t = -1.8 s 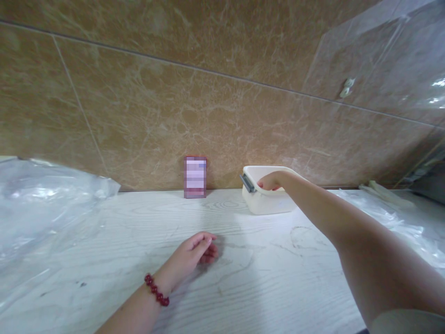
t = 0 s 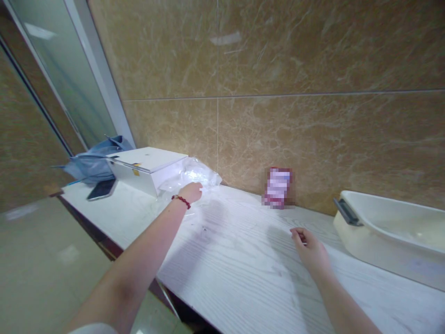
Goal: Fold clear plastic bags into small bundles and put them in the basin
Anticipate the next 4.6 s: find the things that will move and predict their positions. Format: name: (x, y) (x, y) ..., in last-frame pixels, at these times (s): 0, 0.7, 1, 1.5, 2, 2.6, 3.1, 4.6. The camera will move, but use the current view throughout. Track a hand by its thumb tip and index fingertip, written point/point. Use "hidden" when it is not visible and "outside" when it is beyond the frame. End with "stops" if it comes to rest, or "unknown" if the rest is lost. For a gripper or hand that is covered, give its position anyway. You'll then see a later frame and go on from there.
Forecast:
clear plastic bag: hidden hidden (183, 185) (183, 181) (224, 179) (282, 223) (296, 242) (286, 252)
left hand: (200, 192)/(202, 188) (174, 180)/(173, 178) (174, 174)/(172, 174) (178, 163)/(173, 166) (217, 163)/(220, 169) (260, 225)/(265, 227) (285, 223)/(276, 190) (264, 266)/(268, 265)
right hand: (293, 233)/(291, 233) (294, 232)/(292, 233) (295, 231)/(292, 233) (297, 231)/(292, 231) (290, 231)/(286, 230) (312, 224)/(310, 228) (317, 236)/(311, 235) (297, 289)/(285, 274)

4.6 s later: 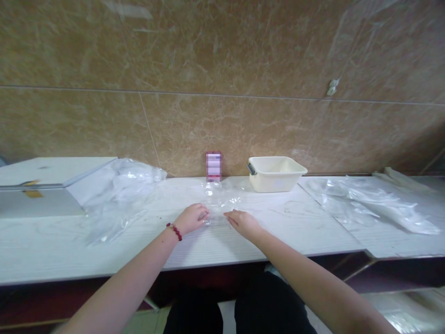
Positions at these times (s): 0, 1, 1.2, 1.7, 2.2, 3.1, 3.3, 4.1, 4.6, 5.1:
clear plastic bag: (221, 202) (223, 208) (222, 209) (221, 213) (220, 212) (219, 211) (219, 212) (219, 212) (222, 211) (224, 212)
left hand: (209, 217)/(213, 216) (207, 225)/(210, 216) (201, 212)/(203, 208) (192, 210)/(197, 208) (245, 254)/(242, 232) (244, 259)/(244, 236) (242, 255)/(244, 239) (234, 242)/(230, 231) (225, 221)/(224, 212) (223, 220)/(226, 208)
right hand: (228, 218)/(223, 215) (236, 225)/(230, 224) (237, 226)/(230, 225) (234, 236)/(230, 236) (227, 222)/(218, 218) (225, 195)/(220, 187) (236, 185)/(235, 179) (236, 203)/(240, 194) (227, 222)/(233, 208) (226, 225)/(233, 209)

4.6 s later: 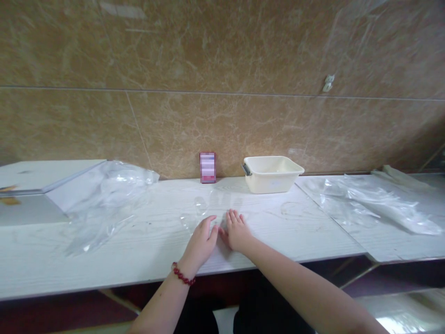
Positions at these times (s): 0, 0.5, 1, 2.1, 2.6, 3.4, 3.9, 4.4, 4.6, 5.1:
left hand: (217, 226)/(217, 217) (216, 225)/(220, 212) (205, 209)/(206, 197) (187, 214)/(184, 216) (188, 215)/(188, 208) (199, 214)/(201, 201) (196, 207)/(198, 206) (196, 224)/(199, 216) (196, 227)/(200, 217) (197, 230)/(202, 219)
right hand: (220, 227)/(227, 212) (219, 231)/(227, 213) (219, 229)/(227, 213) (181, 278)/(188, 248) (201, 238)/(196, 233) (205, 217)/(202, 207) (208, 216)/(203, 216) (216, 218)/(209, 222) stops

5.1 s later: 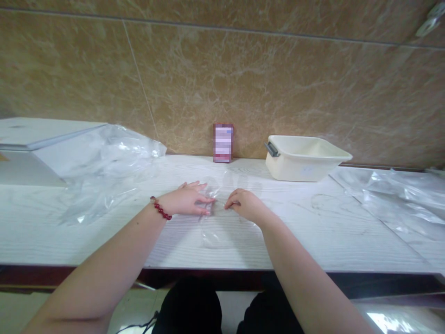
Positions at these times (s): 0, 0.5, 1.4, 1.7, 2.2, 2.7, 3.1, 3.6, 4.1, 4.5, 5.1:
right hand: (234, 204)/(224, 208) (232, 202)/(224, 198) (230, 208)/(229, 201) (265, 189)/(264, 184) (259, 187)/(260, 186) (254, 189)/(254, 179) (255, 192)/(253, 181) (249, 196)/(248, 185) (255, 195)/(249, 191) stops

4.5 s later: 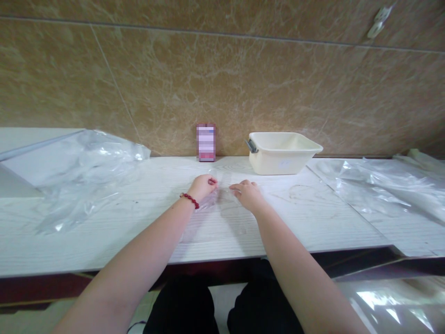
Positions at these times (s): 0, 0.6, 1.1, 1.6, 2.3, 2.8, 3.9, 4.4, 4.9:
clear plastic bag: (212, 203) (212, 203) (212, 203) (211, 203) (210, 204) (207, 204) (212, 179) (215, 183) (215, 181)
left hand: (217, 186)/(218, 184) (217, 187)/(217, 182) (214, 185)/(216, 181) (216, 195)/(217, 189) (209, 183)/(214, 180) (212, 181)/(216, 181) (205, 174)/(208, 175) (200, 174)/(199, 173) (196, 172)/(198, 172)
right hand: (234, 192)/(230, 188) (234, 191)/(230, 188) (234, 193)/(230, 188) (235, 193)/(230, 188) (237, 190)/(233, 186) (231, 231)/(232, 235) (225, 161)/(227, 167) (230, 182)/(234, 173) (230, 176)/(231, 170)

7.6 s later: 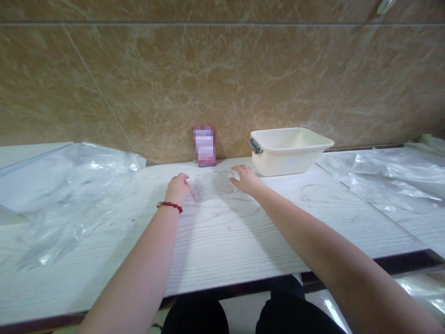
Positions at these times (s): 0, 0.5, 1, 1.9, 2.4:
left hand: (186, 184)/(189, 178) (189, 188)/(188, 184) (197, 184)/(203, 187) (196, 180)/(203, 177) (199, 181)/(200, 174)
right hand: (230, 179)/(231, 169) (217, 199)/(217, 200) (218, 193)/(216, 194) (217, 200)/(213, 200) (220, 198)/(217, 197)

